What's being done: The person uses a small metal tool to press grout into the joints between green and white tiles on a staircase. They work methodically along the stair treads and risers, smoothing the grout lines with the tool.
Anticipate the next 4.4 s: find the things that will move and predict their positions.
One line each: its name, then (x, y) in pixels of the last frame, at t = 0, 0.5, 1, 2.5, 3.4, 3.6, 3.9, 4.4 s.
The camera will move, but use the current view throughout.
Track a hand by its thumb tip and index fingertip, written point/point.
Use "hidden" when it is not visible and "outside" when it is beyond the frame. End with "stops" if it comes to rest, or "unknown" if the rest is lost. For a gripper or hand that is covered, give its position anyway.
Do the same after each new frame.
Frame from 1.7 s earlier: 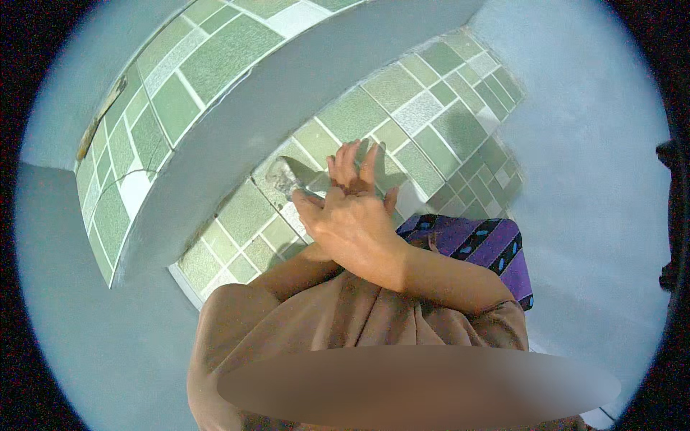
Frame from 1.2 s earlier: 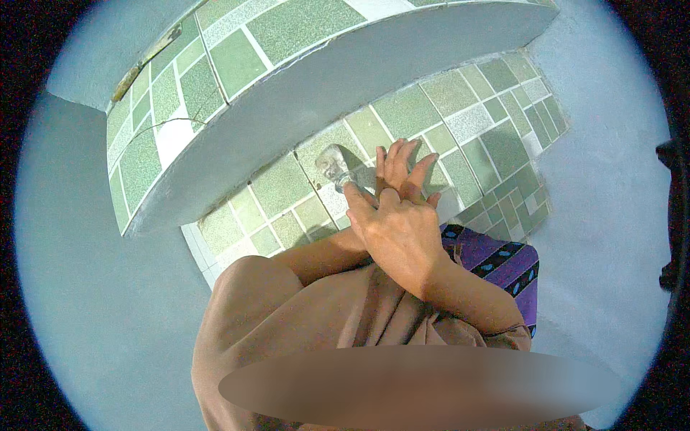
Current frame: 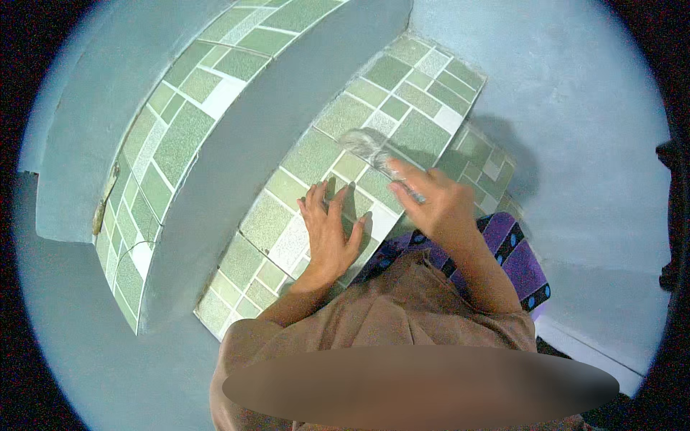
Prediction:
small metal putty knife: (381, 158) (459, 106) (439, 62) (431, 54) (430, 56) (430, 56) (433, 57) (444, 68)
left hand: (360, 221)/(344, 188) (442, 141)/(429, 103) (450, 108)/(430, 73) (453, 108)/(431, 78) (452, 109)/(432, 74) (454, 107)/(433, 72) unknown
right hand: (396, 192)/(393, 164) (467, 125)/(470, 110) (446, 72)/(448, 66) (438, 60)/(440, 59) (435, 62)/(439, 59) (435, 64)/(439, 60) (438, 65)/(442, 61) (448, 78)/(452, 70)

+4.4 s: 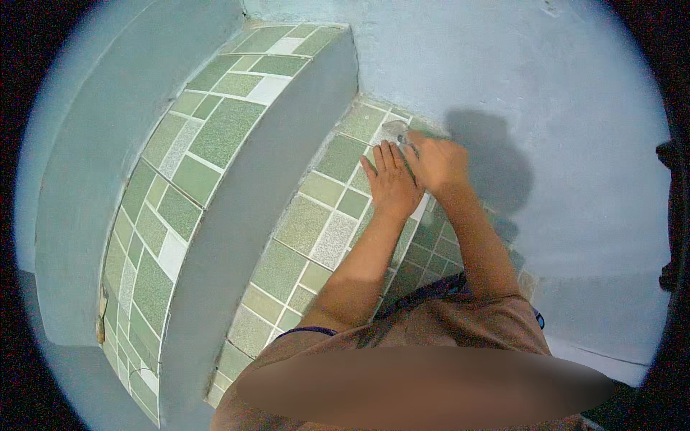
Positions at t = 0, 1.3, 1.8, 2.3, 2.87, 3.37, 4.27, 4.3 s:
small metal putty knife: (402, 138) (455, 157) (454, 152) (456, 153) (450, 146) stops
left hand: (417, 174)/(390, 145) (432, 185)/(422, 154) (432, 185)/(422, 154) (431, 185)/(422, 155) (432, 185)/(423, 154) (431, 185)/(422, 155) (431, 185)/(416, 150) (430, 184)/(416, 150)
right hand: (407, 150)/(411, 137) (454, 170)/(460, 166) (454, 162)/(459, 159) (454, 162)/(459, 156) (453, 159)/(457, 155) (449, 162)/(453, 156) (449, 155)/(453, 154) (449, 157)/(453, 156)

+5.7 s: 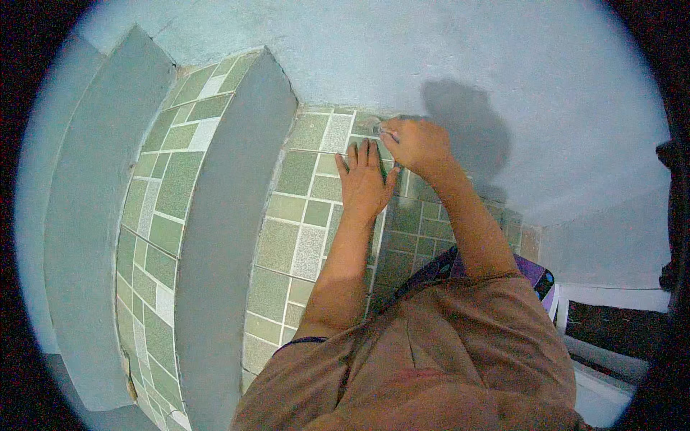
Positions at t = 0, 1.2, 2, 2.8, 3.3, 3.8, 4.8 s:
small metal putty knife: (381, 128) (419, 123) (412, 135) stops
right hand: (385, 138)/(387, 130) (435, 133)/(441, 138) (413, 144)/(424, 135) (408, 150)/(420, 143) (405, 145)/(416, 135) (410, 152)/(422, 144) (405, 143)/(415, 136)

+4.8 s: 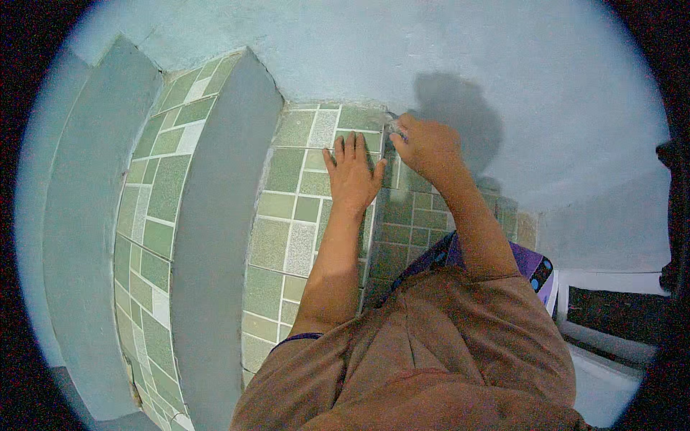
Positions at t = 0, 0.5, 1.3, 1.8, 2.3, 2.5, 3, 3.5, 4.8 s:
small metal putty knife: (394, 126) (394, 119) (387, 122) (428, 162) (427, 158) (428, 156) (424, 154) (422, 157) (383, 149)
left hand: (381, 162)/(356, 135) (382, 162)/(357, 136) (380, 162)/(355, 135) (373, 160)/(351, 135) (376, 140)/(354, 113) (376, 134)/(357, 105) (381, 135)/(365, 109) (308, 120)/(279, 119) (373, 154)/(384, 155)
right hand: (392, 135)/(402, 127) (393, 126)/(403, 120) (390, 134)/(399, 125) (437, 174)/(437, 164) (434, 169)/(432, 161) (435, 168)/(433, 161) (432, 168)/(430, 161) (431, 171)/(429, 163) (397, 190)/(398, 161)

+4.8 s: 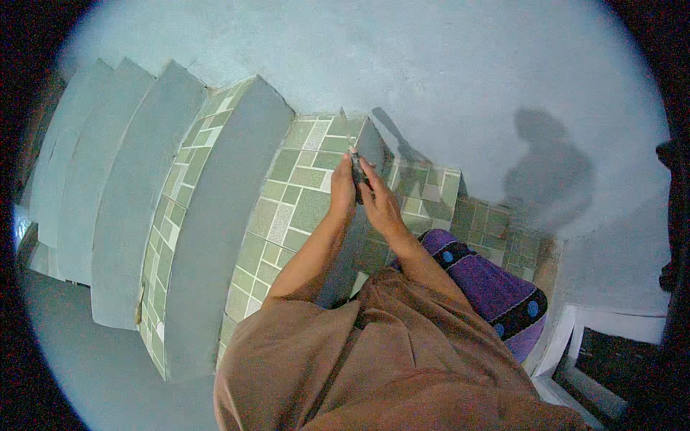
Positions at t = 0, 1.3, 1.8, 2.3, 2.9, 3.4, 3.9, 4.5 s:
small metal putty knife: (353, 151) (333, 129) (337, 129) (340, 128) (345, 130) (351, 130) (351, 129) (343, 130)
left hand: (345, 155)/(361, 157) (331, 136)/(328, 133) (334, 135)/(332, 131) (339, 135)/(337, 132) (341, 138)/(339, 135) (348, 137)/(344, 134) (350, 136)/(343, 136) (339, 136)/(334, 136)
right hand: (360, 185)/(363, 161) (326, 226)/(322, 200) stops

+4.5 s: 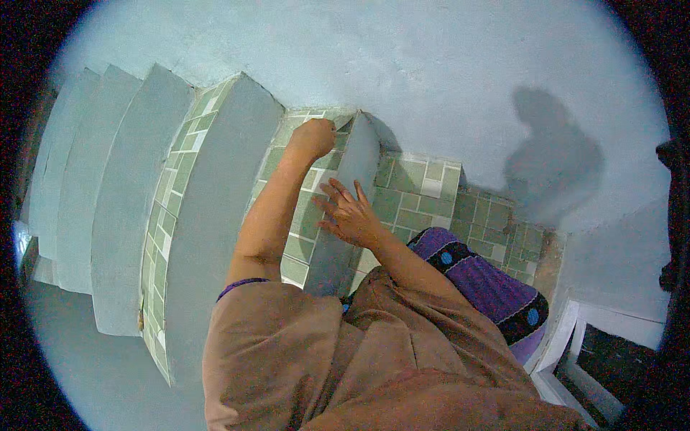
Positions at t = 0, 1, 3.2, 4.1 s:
small metal putty knife: (336, 125) (326, 121) (286, 123) (286, 123)
left hand: (332, 132)/(326, 132) (325, 131)/(322, 129) (286, 132)/(282, 129) (284, 131)/(281, 129)

